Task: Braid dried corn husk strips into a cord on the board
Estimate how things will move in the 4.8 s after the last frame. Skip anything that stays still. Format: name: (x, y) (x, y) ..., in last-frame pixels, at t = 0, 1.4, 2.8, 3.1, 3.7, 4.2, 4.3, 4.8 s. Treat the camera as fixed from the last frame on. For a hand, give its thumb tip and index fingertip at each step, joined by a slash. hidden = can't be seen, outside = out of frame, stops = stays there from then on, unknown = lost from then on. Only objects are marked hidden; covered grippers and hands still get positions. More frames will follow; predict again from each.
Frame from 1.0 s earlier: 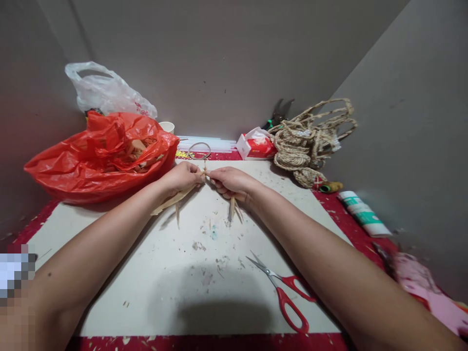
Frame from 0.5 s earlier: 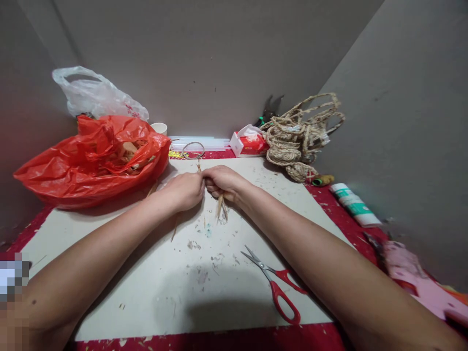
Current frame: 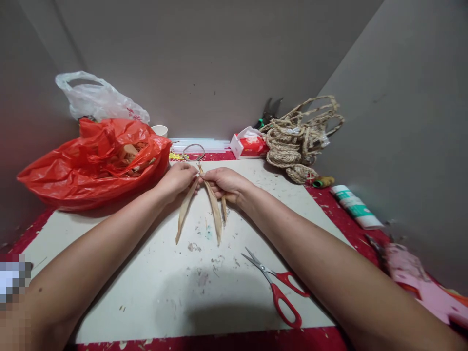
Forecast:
left hand: (199, 170)/(200, 176) (204, 177)/(196, 179) (204, 191)/(202, 190) (201, 175)/(199, 183) (204, 179)/(200, 186) (204, 180)/(197, 184) stops
right hand: (199, 178)/(203, 181) (198, 189)/(200, 198) (201, 178)/(211, 180) (201, 181)/(206, 182) (205, 183)/(206, 190) (206, 186)/(207, 196) (201, 193)/(202, 202) (209, 165)/(211, 177)

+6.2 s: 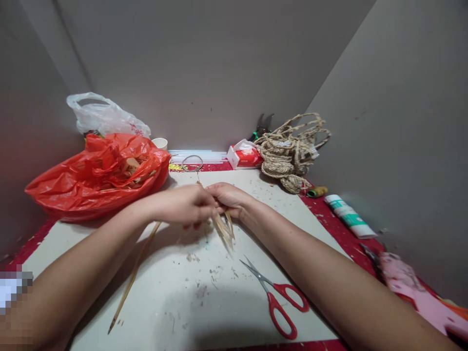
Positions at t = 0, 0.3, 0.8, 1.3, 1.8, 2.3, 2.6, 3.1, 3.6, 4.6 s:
left hand: (215, 218)/(204, 226) (199, 186)/(188, 190) (203, 189)/(201, 197) (203, 191)/(199, 200) (203, 193)/(198, 200) (204, 194)/(200, 195) (205, 194)/(201, 197) (201, 199)/(197, 204) (199, 185)/(198, 194) (199, 201)/(201, 207)

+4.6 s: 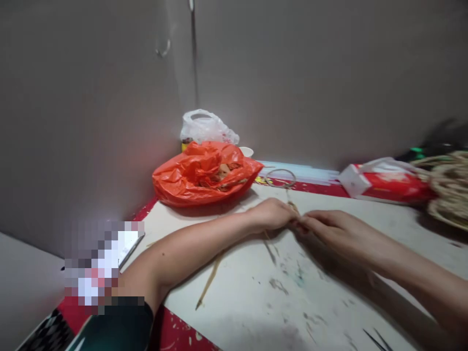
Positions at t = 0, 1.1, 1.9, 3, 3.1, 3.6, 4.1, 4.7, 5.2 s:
left hand: (295, 218)/(298, 225) (303, 215)/(301, 220) (301, 235)/(299, 239) (304, 212)/(299, 220) (303, 212)/(299, 220) (304, 205)/(298, 213) (312, 218)/(310, 224) (307, 221)/(291, 225) (298, 231)/(294, 228)
right hand: (301, 215)/(304, 235) (293, 205)/(308, 222) (293, 213)/(317, 221) (314, 219)/(316, 227) (312, 218)/(315, 230) (308, 230)/(307, 240) (301, 203)/(310, 221) (297, 212)/(315, 227) (292, 211)/(319, 225)

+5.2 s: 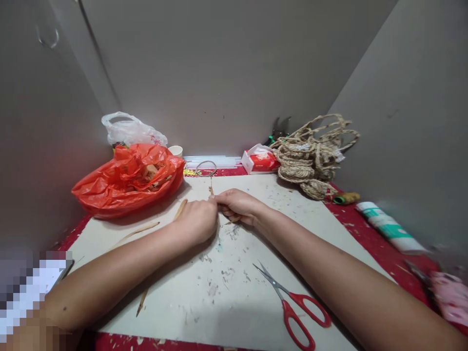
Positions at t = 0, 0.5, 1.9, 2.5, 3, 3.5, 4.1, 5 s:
long corn husk strip: (158, 258) (158, 253) (216, 235) (217, 238) (239, 261) (251, 264) (259, 245) (260, 242)
left hand: (214, 213)/(214, 211) (183, 207)/(178, 208) (223, 208)/(216, 204) unknown
right hand: (209, 199)/(223, 205) (210, 202)/(216, 207) (214, 202)/(224, 203) (215, 204)/(222, 206) (216, 201)/(228, 200) (216, 203)/(230, 201) (219, 206)/(230, 204) (217, 201)/(227, 206)

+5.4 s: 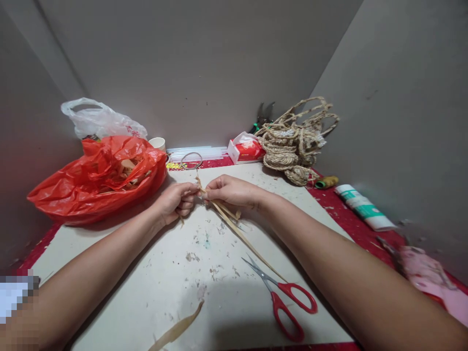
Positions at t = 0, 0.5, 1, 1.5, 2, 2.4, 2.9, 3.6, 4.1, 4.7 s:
long corn husk strip: (245, 240) (250, 240) (252, 238) (254, 235) (257, 232) (249, 250) (236, 258) (238, 256) (252, 234) hidden
left hand: (202, 188)/(195, 195) (206, 193)/(195, 198) (205, 196)/(198, 199) (206, 196)/(197, 201) (202, 197)/(199, 200) (199, 200)/(198, 202) (195, 199)/(192, 206) (191, 191)/(191, 199) (199, 198)/(197, 207) (199, 201)/(194, 209)
right hand: (201, 198)/(210, 204) (206, 204)/(213, 206) (206, 207)/(213, 213) (206, 207)/(205, 210) (197, 196)/(207, 208) (192, 195)/(200, 206) (195, 196)/(202, 204) (196, 199)/(200, 200) (200, 203)/(203, 211) (202, 205)/(205, 217)

